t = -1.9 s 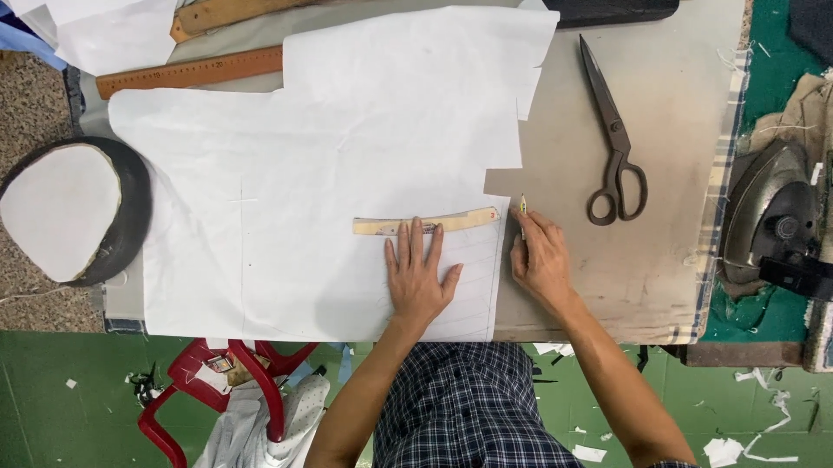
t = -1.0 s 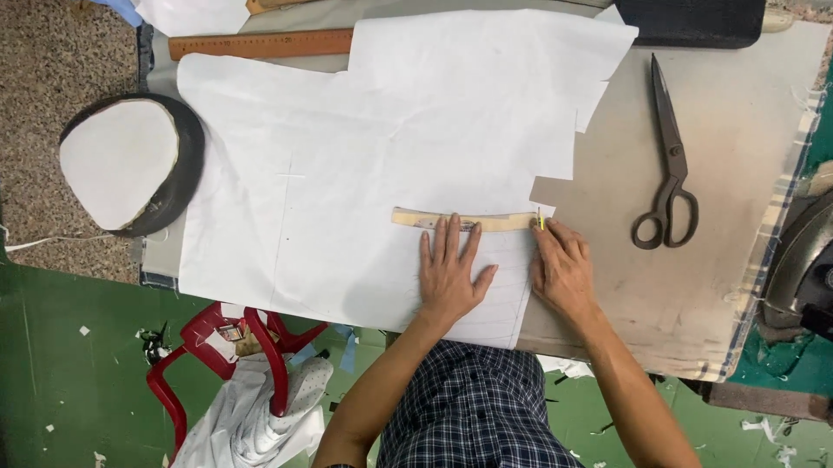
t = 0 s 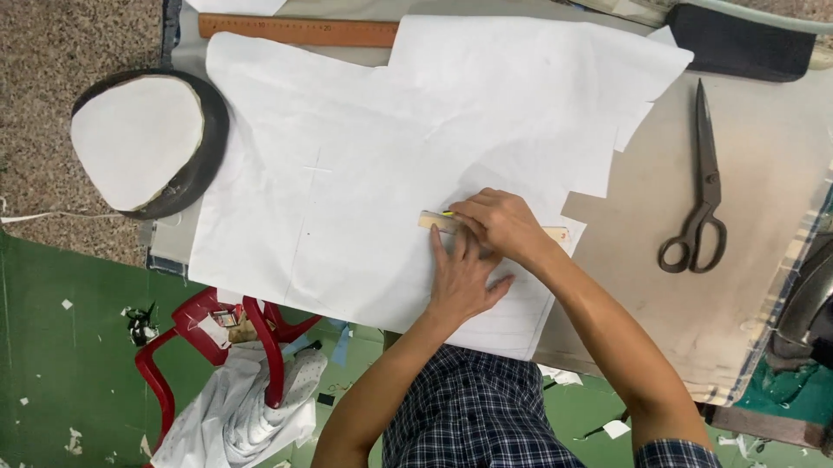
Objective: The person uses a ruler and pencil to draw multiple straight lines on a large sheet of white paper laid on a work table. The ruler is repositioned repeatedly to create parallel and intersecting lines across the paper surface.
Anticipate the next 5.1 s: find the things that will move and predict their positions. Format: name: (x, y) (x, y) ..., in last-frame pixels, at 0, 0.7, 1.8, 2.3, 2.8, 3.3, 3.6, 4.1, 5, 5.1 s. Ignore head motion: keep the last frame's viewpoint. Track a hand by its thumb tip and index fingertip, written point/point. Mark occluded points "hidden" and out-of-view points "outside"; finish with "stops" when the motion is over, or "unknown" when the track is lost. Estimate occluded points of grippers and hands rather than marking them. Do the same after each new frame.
curved cardboard ruler: (458, 225) (516, 224) (576, 241) (633, 215) (742, 216) (739, 226) (714, 233) (604, 270) (343, 352) (305, 402)
yellow pencil: (452, 213) (613, 234) hidden (486, 243) (583, 237) (571, 240) (601, 277) (470, 254) (501, 237) (501, 240)
large white paper sheet: (414, 179) (414, 179) (414, 179) (414, 179) (414, 179) (414, 179) (414, 179) (409, 178) (406, 161) (405, 166)
left hand: (511, 277)/(502, 245) (509, 273)/(511, 238) (455, 224)/(516, 234) (462, 221)/(522, 237) (468, 223)/(527, 235) (467, 224)/(529, 235) (464, 223)/(527, 236) (432, 209)/(486, 205) (399, 205)/(399, 168) (399, 212)/(400, 171)
right hand: (455, 214)/(453, 212) (636, 256)/(611, 237) (433, 246)/(432, 243) (490, 252)/(490, 251) (595, 250)/(587, 243) (588, 257)/(575, 253) (619, 293)/(603, 289) (479, 267)/(472, 259) (506, 246)/(511, 232) (505, 251)/(506, 242)

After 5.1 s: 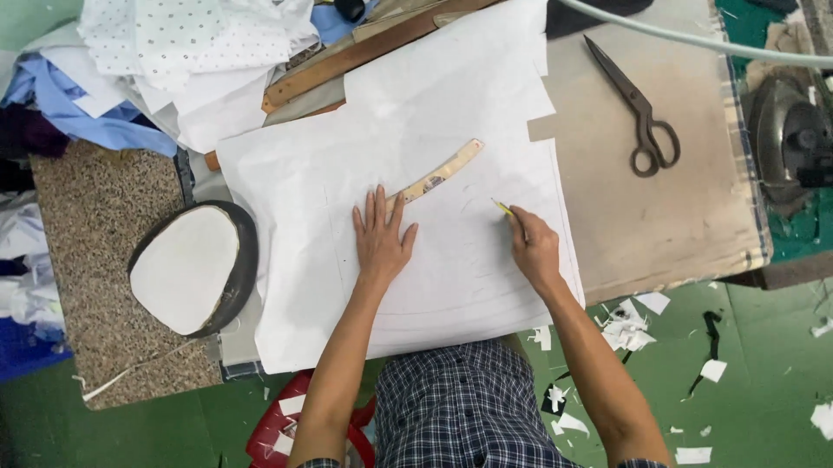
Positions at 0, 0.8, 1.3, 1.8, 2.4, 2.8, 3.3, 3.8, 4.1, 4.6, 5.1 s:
curved cardboard ruler: (435, 179) (401, 274) (401, 274) (401, 274) (401, 274) (401, 274) (401, 274) (411, 128) (349, 241) (397, 277) (433, 281)
yellow pencil: (505, 209) (485, 271) (473, 231) (484, 207) (531, 268) (517, 241) (499, 180) (514, 210) (514, 208) (515, 208) (546, 245)
large white paper sheet: (404, 190) (406, 200) (406, 200) (406, 200) (422, 224) (421, 225) (414, 189) stops
left hand: (416, 224)/(402, 194) (407, 256)/(388, 229) (407, 255)/(388, 228) (406, 255)/(388, 229) (426, 293)/(406, 265) (431, 246)/(412, 215) (411, 184)/(399, 160) (391, 183)/(394, 184) (414, 262)/(421, 257) (406, 288)/(391, 257) (450, 304)/(424, 276)
right hand: (513, 216)/(510, 209) (494, 278)/(490, 272) (483, 241)/(481, 235) (489, 217)/(491, 211) (531, 276)/(534, 253) (519, 248)/(523, 239) (502, 186)/(506, 176) (516, 214)/(523, 213) (517, 216)/(524, 212) (516, 217)/(520, 211) (534, 263)/(531, 254)

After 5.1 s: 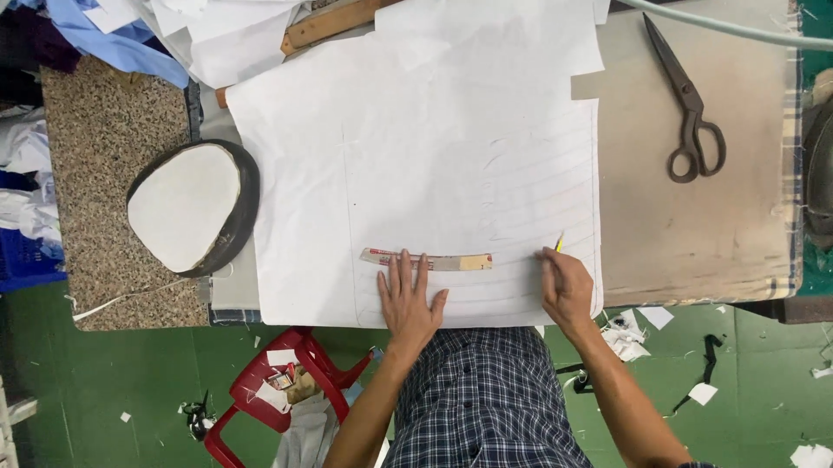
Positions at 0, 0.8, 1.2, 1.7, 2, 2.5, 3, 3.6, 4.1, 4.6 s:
curved cardboard ruler: (428, 263) (400, 255) (373, 252) (384, 264) (382, 259) (389, 255) (409, 253) (416, 252) (407, 251) (381, 259)
yellow pencil: (558, 244) (524, 223) (522, 222) (525, 224) (524, 222) (522, 224) (552, 219) (544, 217) (520, 223) (520, 224)
left hand: (447, 288)/(425, 256) (430, 291)/(414, 257) (423, 293)/(409, 258) (416, 310)/(399, 277) unknown
right hand: (543, 261)/(542, 251) (477, 258)/(510, 214) (474, 257)/(508, 213) (476, 259)/(510, 214) (476, 258)/(510, 214) (474, 259)/(509, 213) (519, 239)/(544, 210) (509, 237)/(530, 209) (477, 259)/(504, 215) (478, 261)/(507, 216)

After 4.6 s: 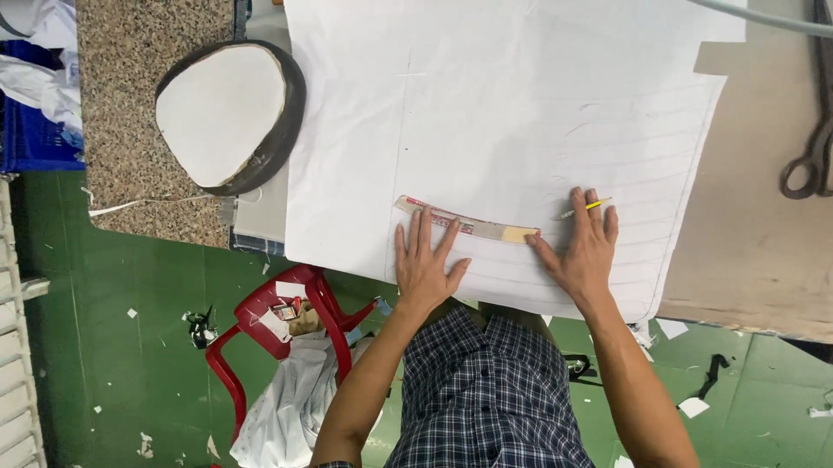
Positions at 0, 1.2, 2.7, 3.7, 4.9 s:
curved cardboard ruler: (466, 225) (469, 226) (469, 228) (468, 226) (444, 216)
yellow pencil: (588, 207) (592, 209) (593, 210) (593, 208) (439, 194)
right hand: (529, 238)/(574, 195) (546, 232)/(576, 197) (533, 237)/(576, 197) (533, 236)/(576, 197) (431, 199)/(429, 193)

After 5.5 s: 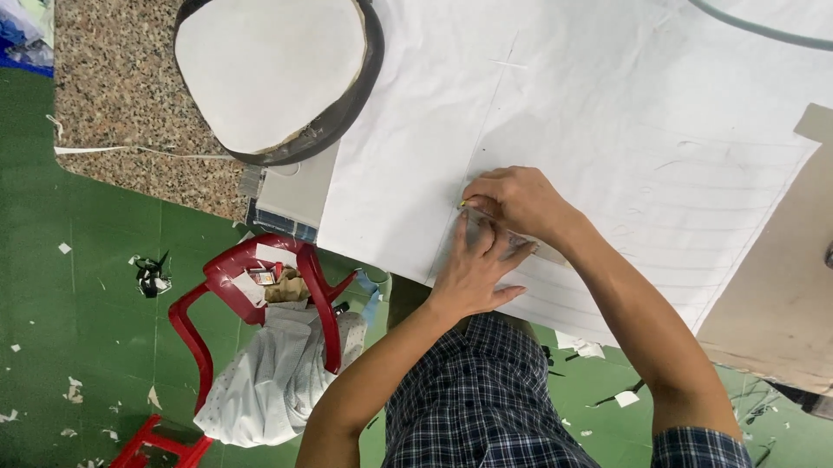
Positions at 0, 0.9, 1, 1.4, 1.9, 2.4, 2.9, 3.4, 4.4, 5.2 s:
curved cardboard ruler: (510, 234) (512, 229) (509, 228) (515, 235) (545, 245) (541, 245) (534, 241) (533, 242) (538, 242) (538, 247)
yellow pencil: (463, 204) (492, 201) (485, 204) (512, 224) (683, 282) (651, 218) (646, 219) (648, 219) (558, 223) (646, 274)
left hand: (525, 285)/(531, 240) (520, 283)/(535, 242) (520, 282)/(535, 241) (524, 281)/(533, 243) (522, 272)/(547, 246) (519, 271)/(544, 245) (547, 291)/(550, 247) (542, 285)/(547, 247) (534, 289)/(546, 249) (532, 282)/(551, 249)
right hand: (468, 204)/(472, 203) (509, 203)/(500, 206) (502, 207)/(491, 207) (531, 239)/(527, 236) (688, 303)/(677, 291) (586, 253)/(639, 222) (581, 254)/(636, 222) (582, 256)/(637, 225) (561, 234)/(562, 218) (672, 304)/(650, 273)

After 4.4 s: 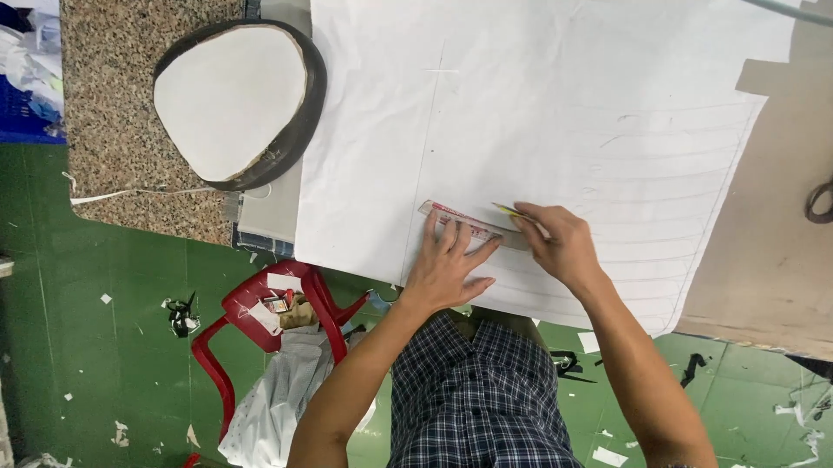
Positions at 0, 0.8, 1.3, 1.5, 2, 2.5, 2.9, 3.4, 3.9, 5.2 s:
curved cardboard ruler: (491, 231) (494, 236) (503, 238) (505, 241) (506, 242) (509, 240) (505, 240) (505, 240) (504, 239) (497, 236)
yellow pencil: (512, 212) (609, 252) (538, 269) (467, 253) (432, 234) (426, 235) (421, 235) (444, 230) (625, 286) (664, 217)
left hand: (495, 277)/(499, 237) (493, 272)/(504, 237) (462, 227)/(504, 234) (452, 212)/(500, 237) (447, 214)/(503, 237) (453, 209)/(506, 238) (453, 212)/(503, 237) (459, 214)/(503, 236) (446, 206)/(506, 237) (458, 213)/(500, 236)
right hand: (517, 222)/(514, 207) (641, 279)/(610, 250) (539, 279)/(537, 265) (469, 261)/(468, 252) (426, 234)/(429, 229) (450, 246)/(450, 244) (420, 244)/(419, 237) (445, 238)/(447, 230) (631, 299)/(631, 296) (615, 224)/(654, 216)

